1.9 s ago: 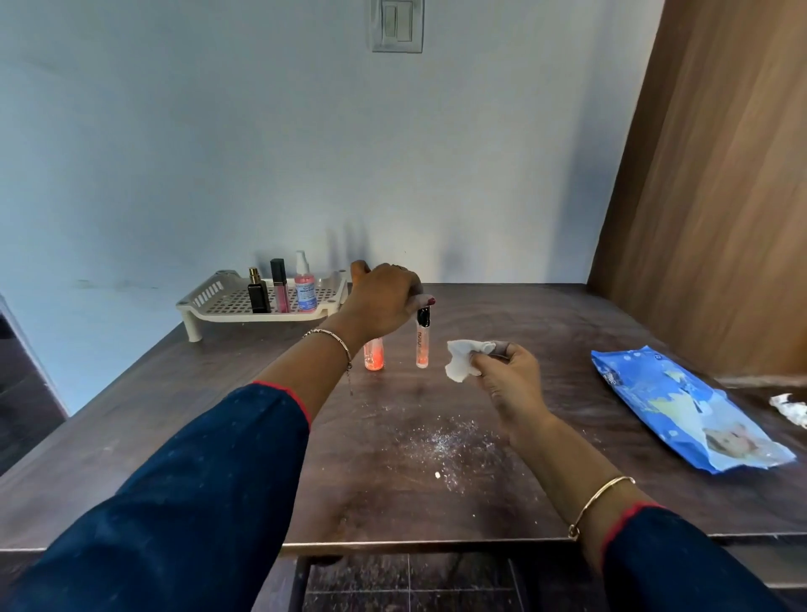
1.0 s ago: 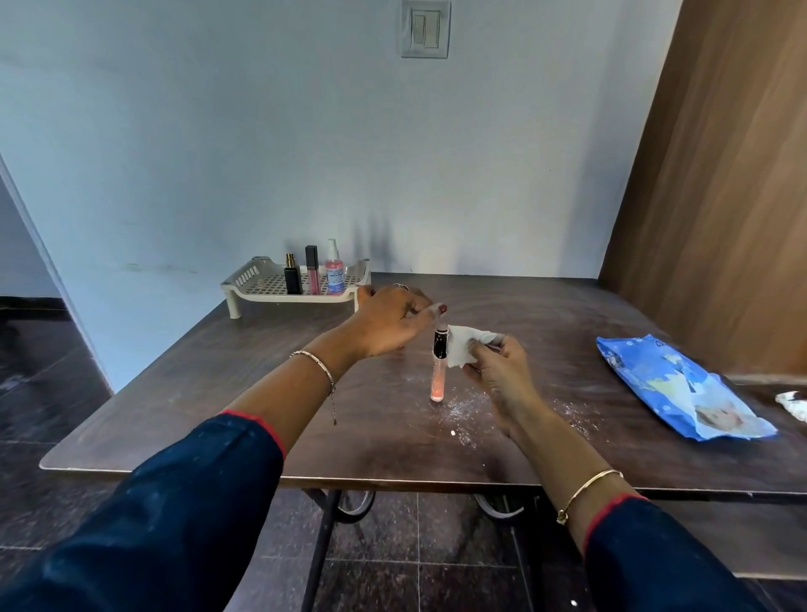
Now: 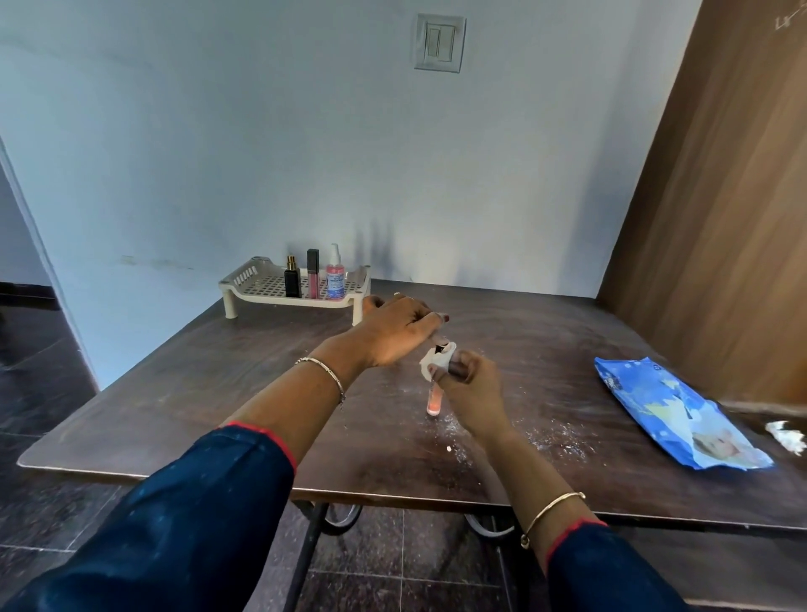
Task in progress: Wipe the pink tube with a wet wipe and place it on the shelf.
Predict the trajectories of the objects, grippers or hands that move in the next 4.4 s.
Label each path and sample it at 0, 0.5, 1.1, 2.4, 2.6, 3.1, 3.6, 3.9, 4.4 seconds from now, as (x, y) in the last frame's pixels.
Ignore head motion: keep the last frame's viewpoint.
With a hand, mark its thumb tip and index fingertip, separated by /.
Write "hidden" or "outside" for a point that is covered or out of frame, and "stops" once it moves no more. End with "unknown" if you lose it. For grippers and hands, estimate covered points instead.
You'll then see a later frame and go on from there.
pink tube with black cap: (436, 382) (438, 378) (438, 378) (437, 374) (440, 369) (430, 360) (433, 366) (441, 360) (438, 361)
white wet wipe: (438, 361) (446, 361) (437, 372) (426, 405) (426, 410) (438, 401) (432, 370) (445, 366) (438, 355)
left hand: (441, 309)/(435, 344) (441, 309)/(445, 345) (439, 307)/(441, 346) (451, 326)/(440, 331) (449, 306)/(456, 324) (427, 320)/(429, 316) (439, 318)/(433, 319) (430, 317)/(431, 321) (421, 319)/(426, 309)
right hand: (431, 369)/(431, 356) (444, 375)/(426, 376) (430, 381)/(426, 370) (424, 401)/(436, 379) (424, 401)/(430, 379) (432, 385)/(414, 383) (428, 343)/(411, 350) (439, 335)/(416, 346) (454, 338)/(417, 346)

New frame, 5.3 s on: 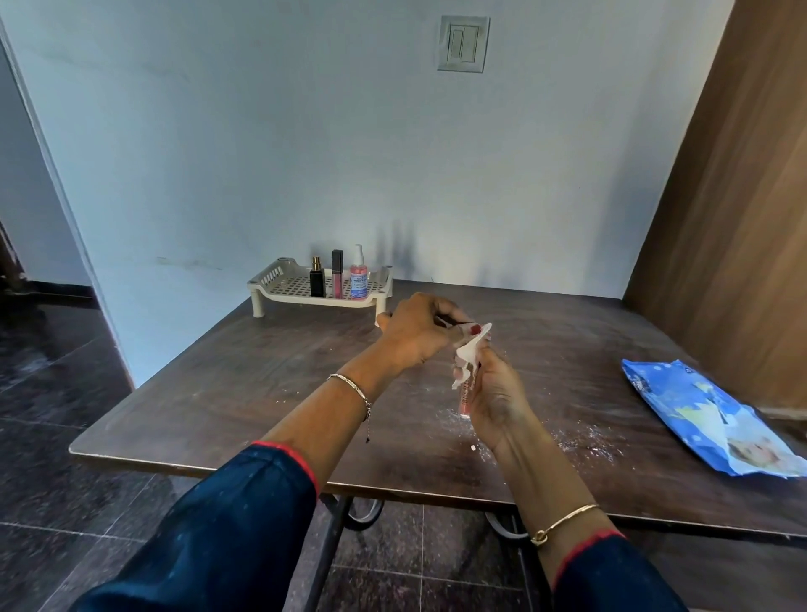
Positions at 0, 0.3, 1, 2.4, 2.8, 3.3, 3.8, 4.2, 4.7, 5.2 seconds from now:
pink tube with black cap: (468, 381) (469, 383) (470, 388) (470, 360) (458, 347) (466, 327) (457, 338) (457, 341) (457, 361) (460, 380)
white wet wipe: (469, 355) (469, 357) (470, 373) (464, 355) (463, 367) (479, 362) (473, 379) (468, 387) (486, 336) (471, 345)
left hand: (478, 326)/(474, 324) (472, 334)/(474, 325) (458, 341)/(472, 322) (458, 316)/(461, 308) (457, 299)/(449, 308) (450, 292)/(448, 284) (473, 362)/(474, 353) (472, 358)/(467, 355) (471, 380)/(456, 375) (470, 396)/(455, 390)
right hand: (477, 335)/(459, 340) (473, 345)/(455, 342) (465, 356)/(445, 355) (471, 333)/(451, 343) (458, 364)/(453, 355) (474, 353)/(473, 333) (465, 370)/(459, 360) (460, 377)/(462, 382) (499, 350)/(485, 331) (484, 376)/(469, 355)

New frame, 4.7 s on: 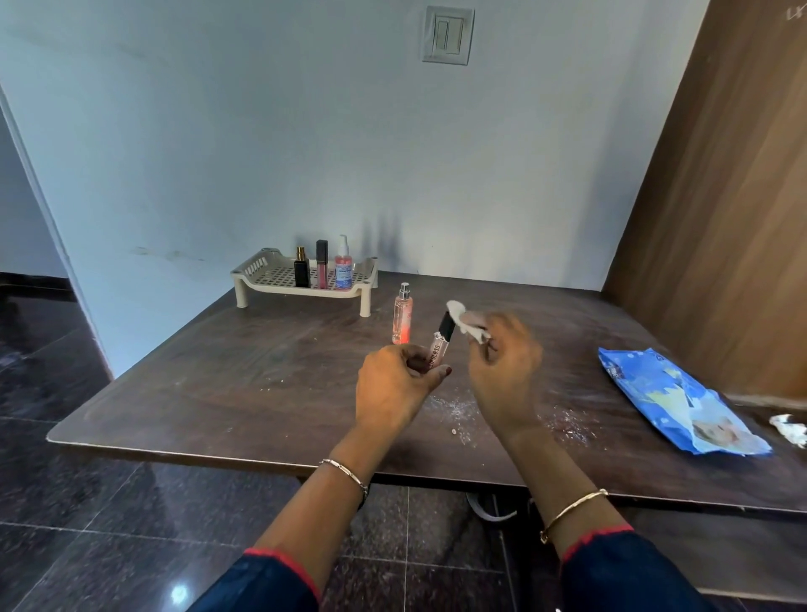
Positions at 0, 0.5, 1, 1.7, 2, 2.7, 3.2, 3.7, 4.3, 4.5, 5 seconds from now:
pink tube with black cap: (439, 347) (441, 366) (444, 377) (446, 362) (427, 349) (418, 343) (415, 343) (418, 358) (401, 355) (406, 349) (420, 356)
white wet wipe: (467, 323) (451, 332) (458, 336) (470, 333) (445, 365) (422, 367) (423, 373) (434, 309) (411, 391) (413, 382) (421, 319)
left hand: (451, 366)/(438, 361) (451, 381)/(437, 375) (453, 389)/(441, 385) (452, 378)/(460, 384) (432, 365)/(447, 366) (421, 366)/(432, 345) (418, 343)/(438, 346) (416, 347)/(432, 350) (404, 349)/(417, 346) (408, 349)/(418, 344) (417, 346)/(428, 336)
right hand: (479, 336)/(465, 318) (464, 361)/(449, 341) (467, 358)/(449, 343) (461, 340)/(461, 320) (445, 383)/(434, 359) (434, 385)/(418, 362) (434, 388)/(420, 367) (446, 327)/(434, 306) (428, 406)/(410, 391) (423, 396)/(416, 383) (439, 331)/(423, 311)

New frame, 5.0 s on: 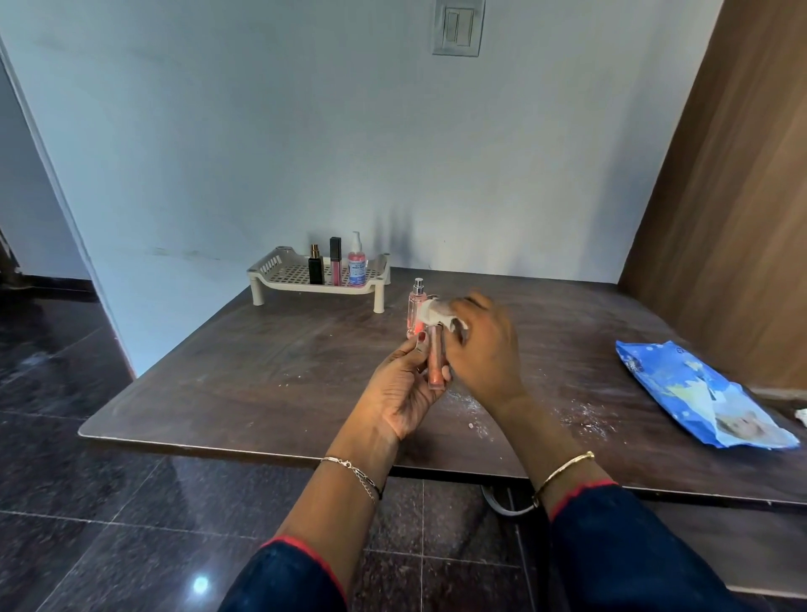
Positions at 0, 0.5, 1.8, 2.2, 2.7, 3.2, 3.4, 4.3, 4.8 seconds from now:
pink tube with black cap: (436, 351) (414, 345) (411, 340) (406, 347) (421, 346) (406, 334) (416, 321) (415, 314) (313, 291)
white wet wipe: (436, 314) (426, 388) (421, 381) (437, 382) (428, 326) (433, 368) (473, 355) (436, 368) (368, 322)
left hand: (433, 340)/(444, 331) (408, 336)/(415, 338) (408, 322)/(425, 328) (403, 326)/(419, 334) (429, 317)/(449, 320) (394, 315)/(417, 322) (415, 301)/(425, 300) (429, 329)/(417, 300) (321, 296)/(313, 282)
right hand: (454, 326)/(439, 306) (445, 392)/(426, 383) (437, 394)/(411, 377) (458, 389)/(431, 375) (444, 339)/(418, 314) (437, 378)/(421, 362) (462, 362)/(464, 342) (424, 359)/(423, 355) (366, 327)/(371, 319)

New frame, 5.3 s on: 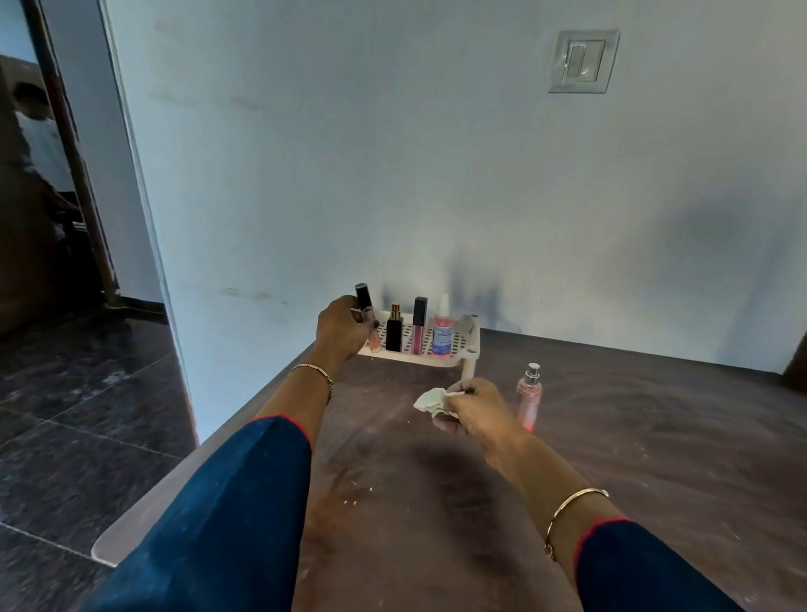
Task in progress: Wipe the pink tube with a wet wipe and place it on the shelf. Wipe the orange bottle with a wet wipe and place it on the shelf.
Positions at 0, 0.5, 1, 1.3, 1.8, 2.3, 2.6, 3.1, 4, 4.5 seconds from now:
white wet wipe: (434, 401) (427, 397) (430, 401) (446, 414) (542, 447) (590, 469) (612, 488) (571, 473) (550, 526) (542, 500)
orange spray bottle: (527, 400) (527, 400) (527, 400) (527, 400) (527, 400) (529, 415) (543, 455) (553, 490) (545, 461) (544, 462)
left hand: (373, 320)/(364, 310) (377, 325)/(370, 312) (378, 326)/(359, 299) (380, 318)/(358, 287) (519, 352)/(515, 346) (541, 383)/(538, 373) (561, 414)/(542, 402) (570, 438)/(553, 428) (557, 431)/(540, 419) (555, 428)/(541, 418)
right hand: (447, 407)/(445, 394) (435, 400)/(434, 386) (438, 404)/(439, 390) (455, 420)/(457, 403) (555, 455)/(558, 438) (607, 480)/(613, 461) (611, 488)/(621, 476) (579, 454)/(566, 463) (538, 519)/(568, 508) (529, 496)/(562, 516)

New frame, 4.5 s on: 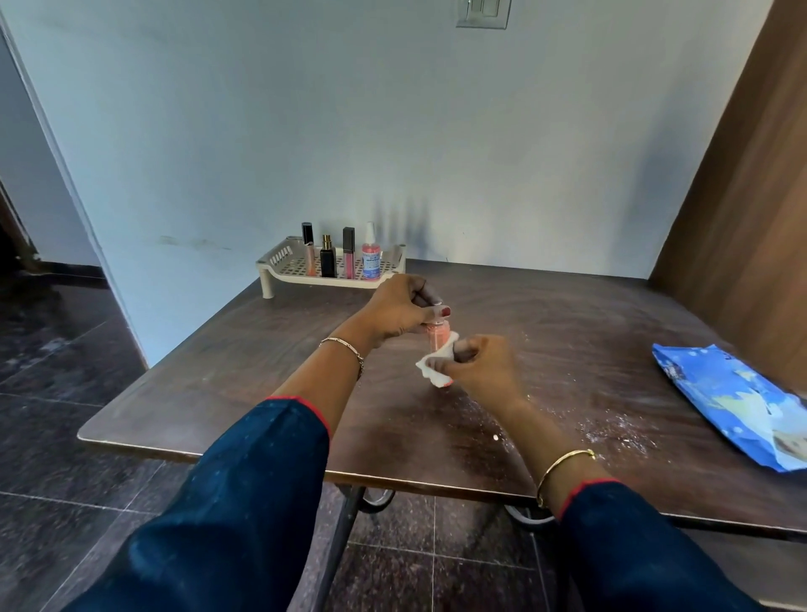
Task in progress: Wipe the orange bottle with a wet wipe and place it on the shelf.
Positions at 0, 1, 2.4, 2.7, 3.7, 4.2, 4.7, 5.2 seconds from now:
white wet wipe: (436, 365) (462, 358) (486, 332) (491, 356) (486, 336) (496, 330) (485, 362) (485, 346)
orange spray bottle: (440, 341) (452, 330) (475, 368) (474, 365) (482, 359) (481, 352) (472, 330) (467, 310)
left hand: (445, 313)/(436, 308) (442, 295)/(442, 291) (463, 317)/(465, 310) (462, 315)/(466, 303) (467, 304)/(471, 295) (466, 298)/(477, 284) (455, 273)/(463, 259) (455, 258)/(455, 253)
right hand: (427, 363)/(450, 374) (465, 358)/(464, 369) (490, 326)/(465, 346) (491, 351)/(477, 349) (482, 344)/(468, 341) (513, 321)/(475, 342) (504, 356)/(468, 358) (483, 348)/(481, 333)

